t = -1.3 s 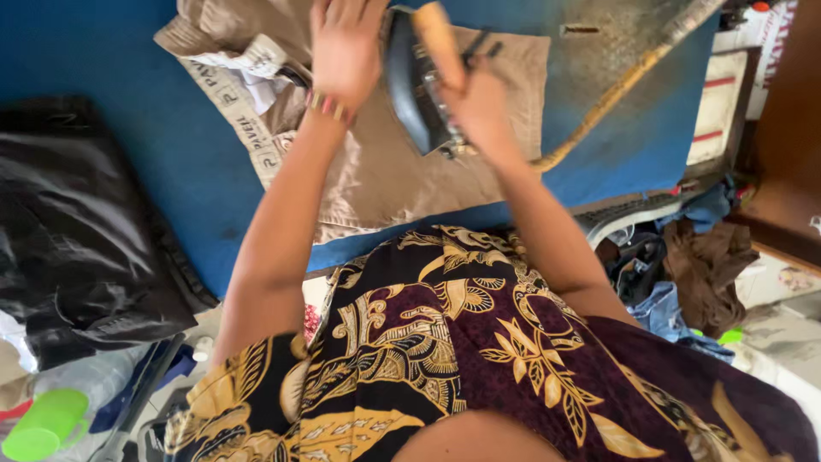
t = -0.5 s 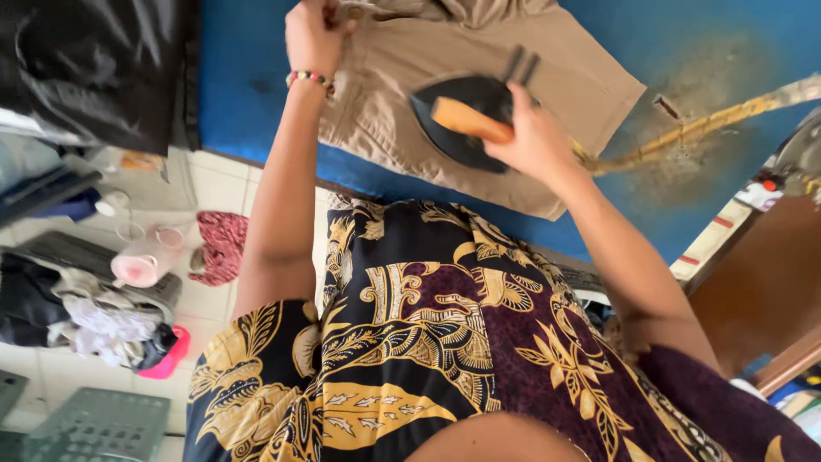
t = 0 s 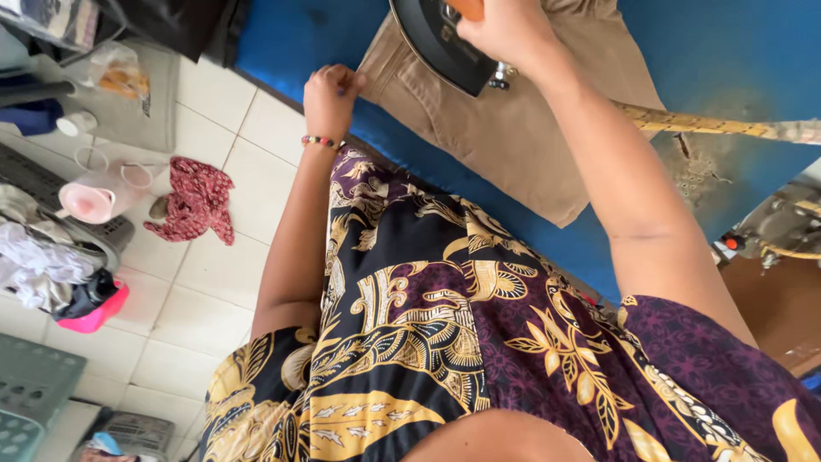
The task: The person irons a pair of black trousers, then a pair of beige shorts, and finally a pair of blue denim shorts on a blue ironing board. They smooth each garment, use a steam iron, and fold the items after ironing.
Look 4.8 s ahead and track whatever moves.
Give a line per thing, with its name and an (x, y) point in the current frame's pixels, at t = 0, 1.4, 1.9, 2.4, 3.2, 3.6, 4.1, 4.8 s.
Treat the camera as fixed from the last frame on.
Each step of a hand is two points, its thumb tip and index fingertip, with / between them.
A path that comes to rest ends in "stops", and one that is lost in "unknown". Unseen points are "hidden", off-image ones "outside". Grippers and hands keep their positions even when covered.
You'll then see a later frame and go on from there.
beige shorts: (507, 115) (473, 82) (473, 57) (463, 74) (463, 22) (453, 42) (452, 67) (430, 63)
black steam iron with wooden handle: hidden (603, 194) (658, 205) stops
left hand: (364, 77)/(351, 81) (314, 62)/(300, 40) outside outside (473, 3)/outside (427, 90)/(457, 76) (535, 27)/outside (496, 94)/(527, 45)

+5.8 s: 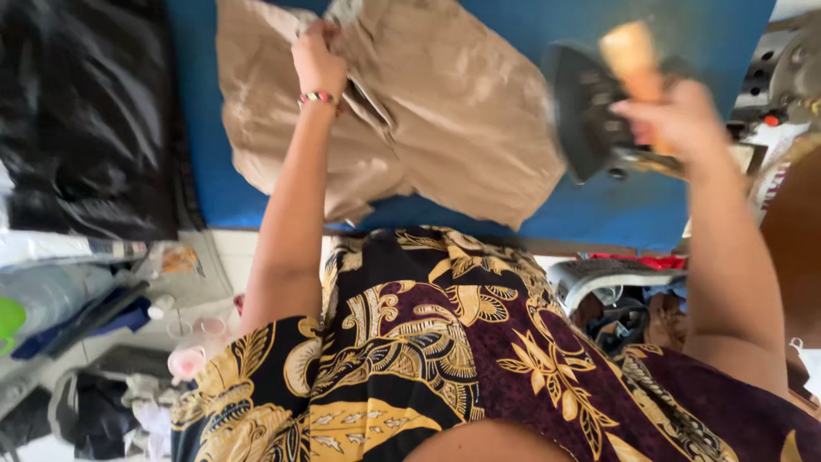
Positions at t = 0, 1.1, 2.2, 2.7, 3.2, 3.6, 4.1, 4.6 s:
beige shorts: (391, 115) (374, 138) (397, 122) (387, 113) (446, 165) (517, 117) (481, 197) (561, 172)
black steam iron with wooden handle: (605, 105) (449, 140) (633, 161) stops
left hand: (343, 40)/(336, 15) (420, 217)/(431, 203) (302, 46)/(293, 18) (298, 41)/(282, 39) unknown
right hand: (618, 109)/(628, 98) (472, 156)/(471, 127) (431, 26)/outside outside (459, 113)/(486, 40) (667, 98)/(684, 73) (606, 172)/(602, 157) (613, 246)/(630, 238)

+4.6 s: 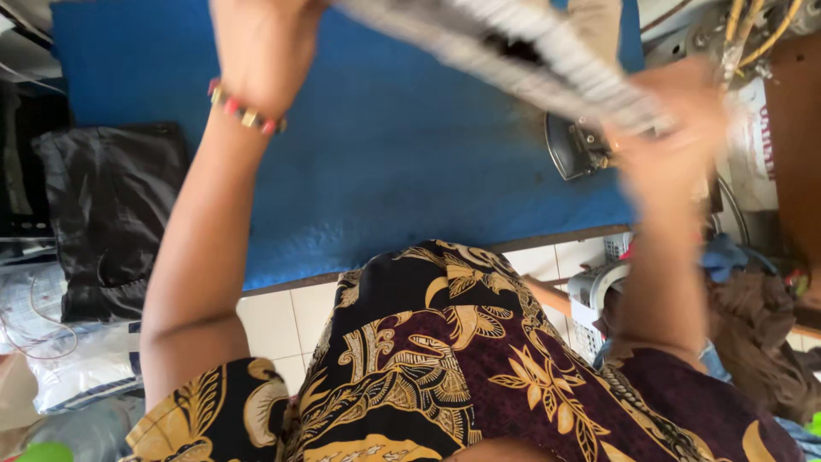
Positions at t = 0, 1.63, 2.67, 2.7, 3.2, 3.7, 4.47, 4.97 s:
beige shorts: (513, 51) (411, 157) (418, 170) (418, 170) (419, 151) (414, 152) stops
black steam iron with wooden handle: (580, 144) (580, 144) (580, 144) (580, 144) (580, 144) (580, 144) (580, 144) (527, 134)
left hand: (286, 34)/(300, 24) (370, 157)/(339, 131) (421, 202)/(390, 166) (422, 201)/(389, 165) (337, 122)/(315, 101) (339, 115)/(323, 92) (472, 201)/(460, 158) (368, 215)/(341, 203)
right hand: (595, 112)/(608, 97) (537, 85)/(542, 76) (547, 117)/(558, 112) (548, 120)/(560, 114) (504, 73)/(522, 66) (509, 65)/(525, 37) (588, 124)/(624, 78) (549, 128)/(549, 105)

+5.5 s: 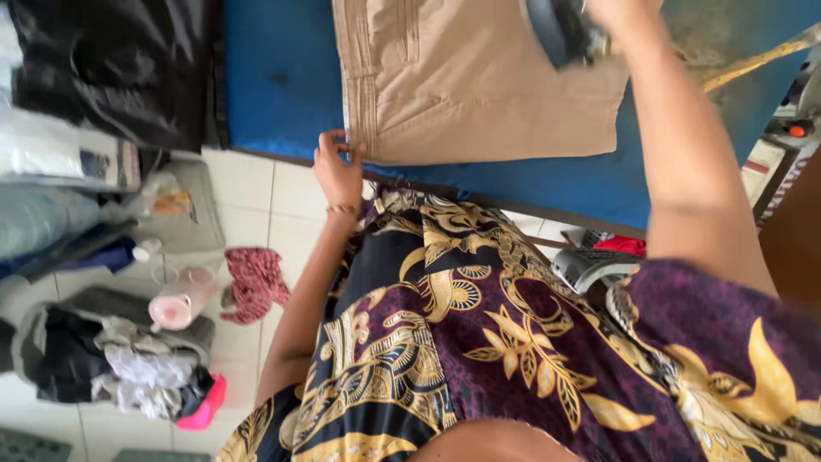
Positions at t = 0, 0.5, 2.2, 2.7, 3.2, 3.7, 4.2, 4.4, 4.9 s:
beige shorts: (468, 71) (445, 74) (494, 57) (480, 82) (507, 58) (507, 58) (482, 71) (463, 81) (493, 65)
black steam iron with wooden handle: (591, 109) (590, 105) (712, 128) (712, 128) (712, 128) (712, 128) (510, 130) (497, 107) (681, 120)
left hand: (363, 146)/(343, 133) (365, 155)/(389, 126) (419, 4)/outside (496, 158)/(513, 118) (517, 151)/(541, 115) (535, 146)/(548, 96) (347, 124)/(326, 120) (343, 123)/(331, 120) (501, 140)/(508, 125)

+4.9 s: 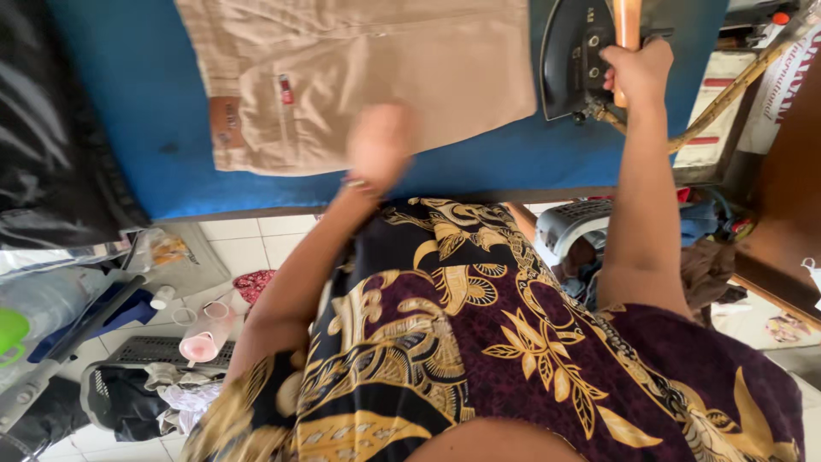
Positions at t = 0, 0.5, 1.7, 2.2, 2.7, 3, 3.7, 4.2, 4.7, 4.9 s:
beige shorts: (366, 77) (366, 77) (366, 77) (364, 47) (368, 53) (363, 57) (341, 60) (337, 57) (333, 52) (285, 53)
black steam iron with wooden handle: (590, 54) (582, 57) outside stops
left hand: (405, 128)/(407, 111) (397, 99)/(403, 84) (463, 94)/(473, 74) outside outside (430, 19)/outside (449, 87)/(438, 73) (446, 105)/(442, 52) (452, 55)/(429, 26) (346, 62)/(338, 45)
right hand: (607, 46)/(618, 51) (589, 42)/(612, 48) outside outside outside (499, 19)/outside (465, 102)/(460, 52) (445, 16)/outside (443, 51)/(452, 21) (364, 89)/(350, 41)

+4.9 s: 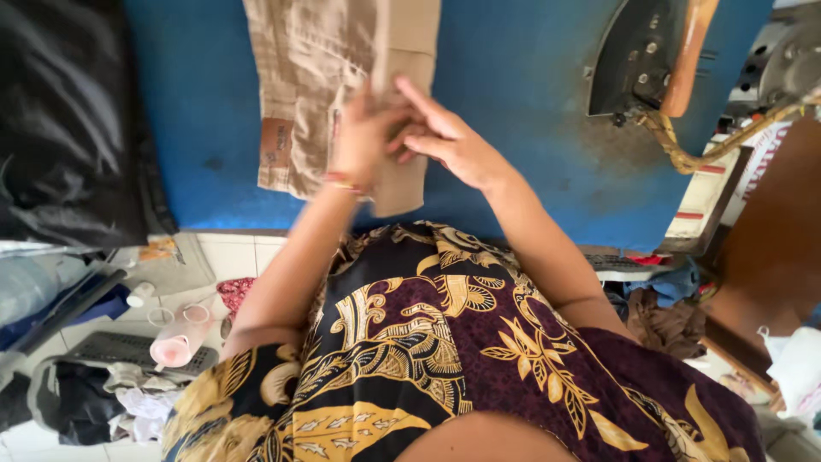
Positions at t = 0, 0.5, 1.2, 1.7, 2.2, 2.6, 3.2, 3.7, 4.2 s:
beige shorts: (346, 90) (346, 107) (402, 117) (403, 112) (400, 127) (412, 125) (390, 114) (408, 115) (414, 111)
black steam iron with wooden handle: (648, 58) (648, 58) (648, 58) (648, 58) (648, 58) (648, 58) (469, 126) (549, 154) (597, 143)
left hand: (401, 106)/(392, 87) (311, 116)/(289, 90) (382, 124)/(356, 67) unknown
right hand: (416, 133)/(410, 88) (349, 62)/(370, 11) (476, 132)/(482, 127) (496, 153)/(502, 114) (486, 151)/(486, 126) (605, 120)/(660, 95) (487, 126)/(502, 124) (559, 153)/(571, 150) (455, 182)/(448, 164)

